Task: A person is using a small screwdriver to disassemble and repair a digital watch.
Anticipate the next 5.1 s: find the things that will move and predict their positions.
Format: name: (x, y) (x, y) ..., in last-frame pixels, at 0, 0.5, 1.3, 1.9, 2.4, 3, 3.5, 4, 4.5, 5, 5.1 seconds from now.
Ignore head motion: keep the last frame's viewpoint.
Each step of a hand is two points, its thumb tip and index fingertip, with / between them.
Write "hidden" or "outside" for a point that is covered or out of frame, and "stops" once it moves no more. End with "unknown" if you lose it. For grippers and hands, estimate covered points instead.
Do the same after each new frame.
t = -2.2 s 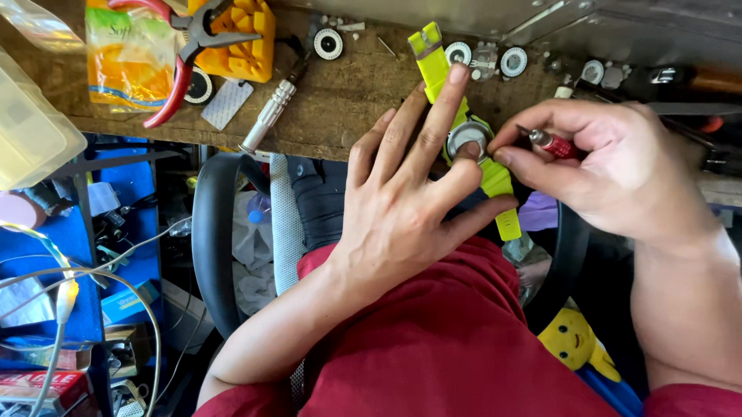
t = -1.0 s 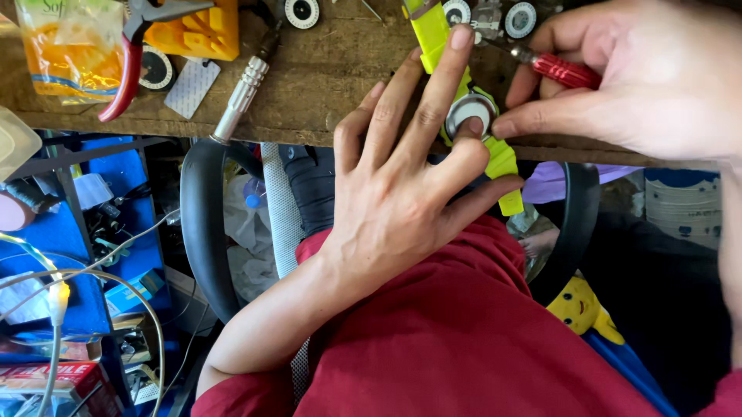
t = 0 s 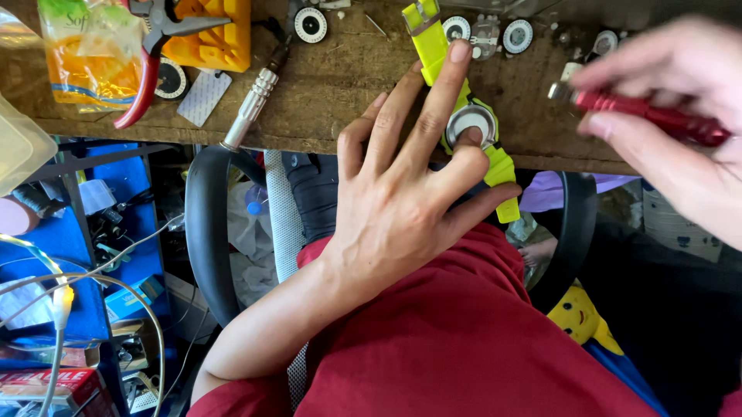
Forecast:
red precision screwdriver: (635, 111) (595, 143) (590, 142) (595, 138) (553, 145) (538, 143) (543, 139) hidden hidden hidden hidden
right hand: (593, 126)/(572, 85) (572, 155)/(556, 127) (565, 150)/(550, 125) (566, 144)/(554, 126) (556, 155)/(542, 124) (527, 151)/(593, 156) (523, 145)/(586, 138) (514, 132)/(596, 131) (553, 165)/(562, 142) (507, 146)/(577, 138) (507, 149)/(571, 131)

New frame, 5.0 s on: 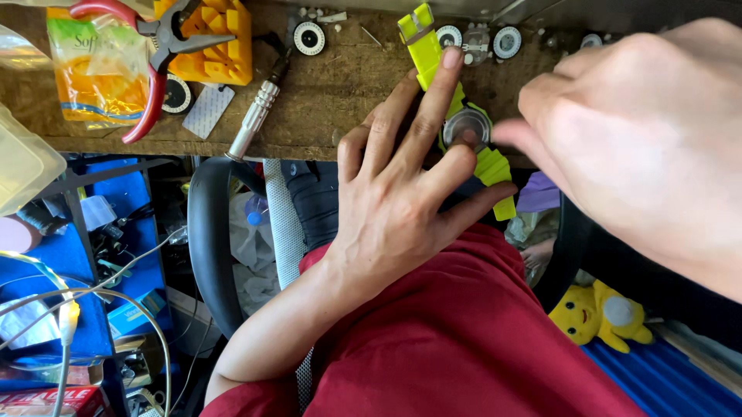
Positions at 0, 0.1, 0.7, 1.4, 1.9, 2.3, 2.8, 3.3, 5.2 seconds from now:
red precision screwdriver: hidden hidden (524, 145) hidden hidden (593, 103) (596, 114) (563, 109) (637, 200)
left hand: (512, 174)/(459, 159) (510, 171)/(458, 161) (511, 172)/(458, 160) (514, 168)/(456, 162) (514, 168)/(460, 158) (521, 173)/(469, 144) (546, 188)/(472, 138) (525, 191)/(464, 133) (491, 179)/(433, 110)
right hand: (494, 145)/(561, 135) (494, 148)/(555, 128) (517, 151)/(551, 138) (515, 143)/(547, 142) (521, 151)/(550, 140) (561, 117)/(582, 91) (553, 110)/(574, 97) (544, 113)/(567, 90) (593, 214)/(601, 173)

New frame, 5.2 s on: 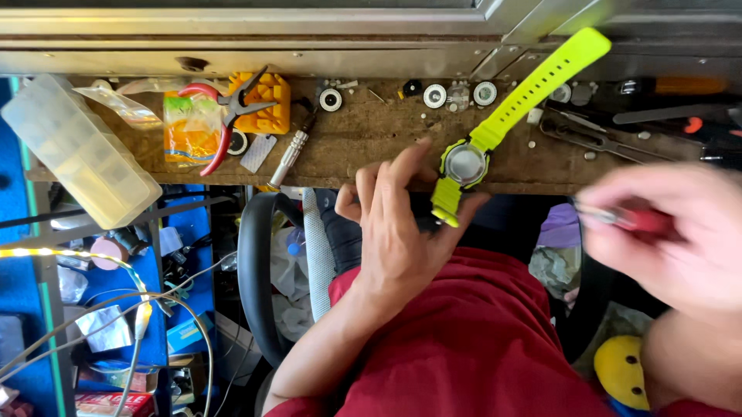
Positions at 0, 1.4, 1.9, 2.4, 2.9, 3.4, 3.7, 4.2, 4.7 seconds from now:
red precision screwdriver: (632, 219) (530, 165) (527, 170) (535, 170) (544, 164) (547, 162) (559, 153) (606, 153) (596, 142)
left hand: (480, 196)/(427, 144) (460, 190)/(466, 172) (454, 185)/(467, 169) (458, 184)/(468, 168) (456, 181)/(466, 177) (460, 184)/(471, 170) (458, 187)/(471, 171) (457, 185)/(474, 169) (446, 196)/(481, 161)
right hand: (593, 233)/(596, 196) (491, 155)/(493, 140) (481, 168)/(490, 141) (487, 161)/(489, 142) (496, 157)/(495, 138) (503, 154)/(497, 136) (528, 169)/(534, 121) (589, 172)/(585, 144) (557, 154)/(561, 129)

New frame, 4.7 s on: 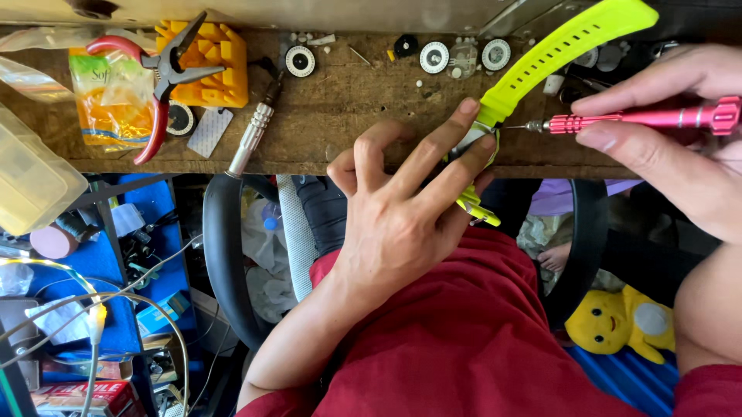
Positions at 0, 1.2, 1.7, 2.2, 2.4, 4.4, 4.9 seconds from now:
red precision screwdriver: (632, 120) (625, 121) (627, 119) (628, 130) (597, 118) hidden hidden
right hand: (581, 134)/(587, 102) (572, 135)/(578, 101) (575, 136)/(581, 101) (548, 133)/(580, 113) (582, 140)/(604, 85) unknown

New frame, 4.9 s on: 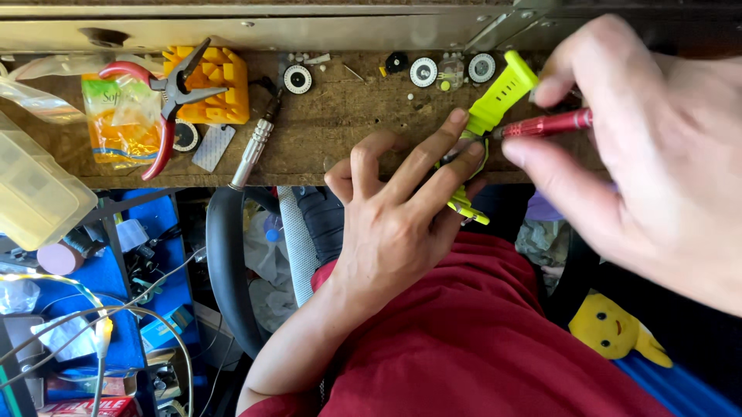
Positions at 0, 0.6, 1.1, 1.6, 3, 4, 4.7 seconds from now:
neon yellow digital watch: (467, 151) (466, 150) (466, 150) (456, 148) (445, 135) (446, 133) (453, 132)
red precision screwdriver: hidden (570, 109) (560, 116) (658, 127) (536, 116) (497, 191) (507, 195)
left hand: (446, 188)/(479, 150) (452, 184)/(477, 149) (468, 181)/(476, 150) (449, 174)/(466, 146) (437, 184)/(441, 152) (434, 181)/(441, 160) (436, 185)/(442, 158)

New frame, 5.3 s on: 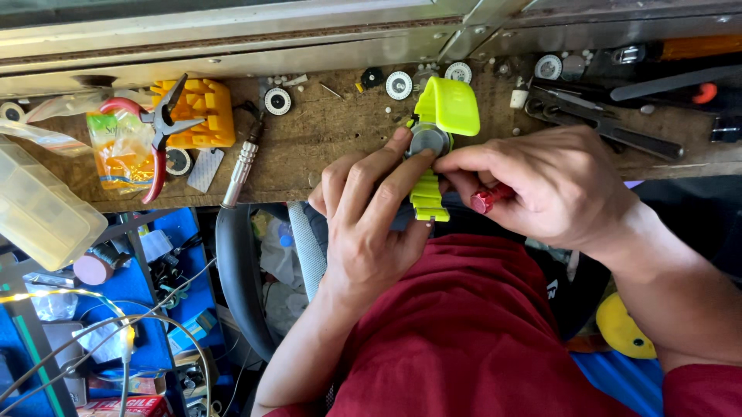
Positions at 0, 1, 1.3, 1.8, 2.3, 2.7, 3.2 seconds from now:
red precision screwdriver: (488, 199) (555, 148) (527, 137) (516, 131) (490, 153) (490, 144) (498, 167)
left hand: (416, 192)/(428, 156) (427, 192)/(434, 155) (421, 201)/(430, 163) (424, 194)/(433, 161) (419, 208)/(435, 160) (418, 205)/(435, 159) (411, 208)/(434, 158)
right hand: (455, 167)/(443, 160) (506, 161)/(487, 160) (489, 156)/(480, 139) (483, 153)/(477, 133) (454, 179)/(452, 142) (454, 172)/(454, 137) (444, 200)/(472, 142)

